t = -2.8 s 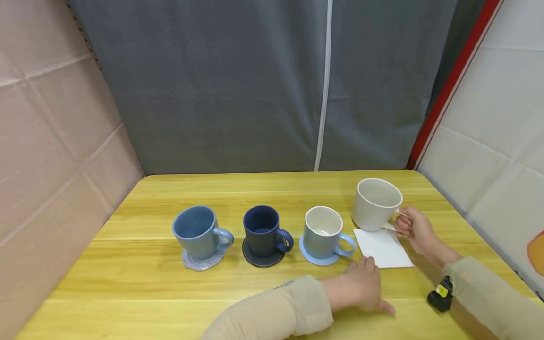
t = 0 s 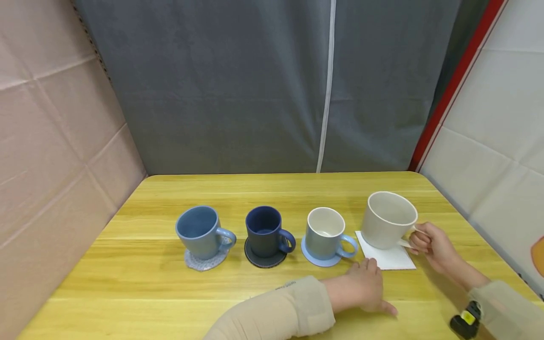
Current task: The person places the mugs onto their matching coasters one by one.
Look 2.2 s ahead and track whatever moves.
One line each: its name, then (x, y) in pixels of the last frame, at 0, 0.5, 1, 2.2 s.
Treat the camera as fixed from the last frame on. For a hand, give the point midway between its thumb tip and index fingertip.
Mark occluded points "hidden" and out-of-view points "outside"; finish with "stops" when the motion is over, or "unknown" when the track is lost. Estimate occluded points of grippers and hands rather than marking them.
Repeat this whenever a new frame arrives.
large white mug: (388, 220) (391, 223) (392, 225) (395, 231)
right hand: (427, 235) (429, 238) (432, 242) (436, 247)

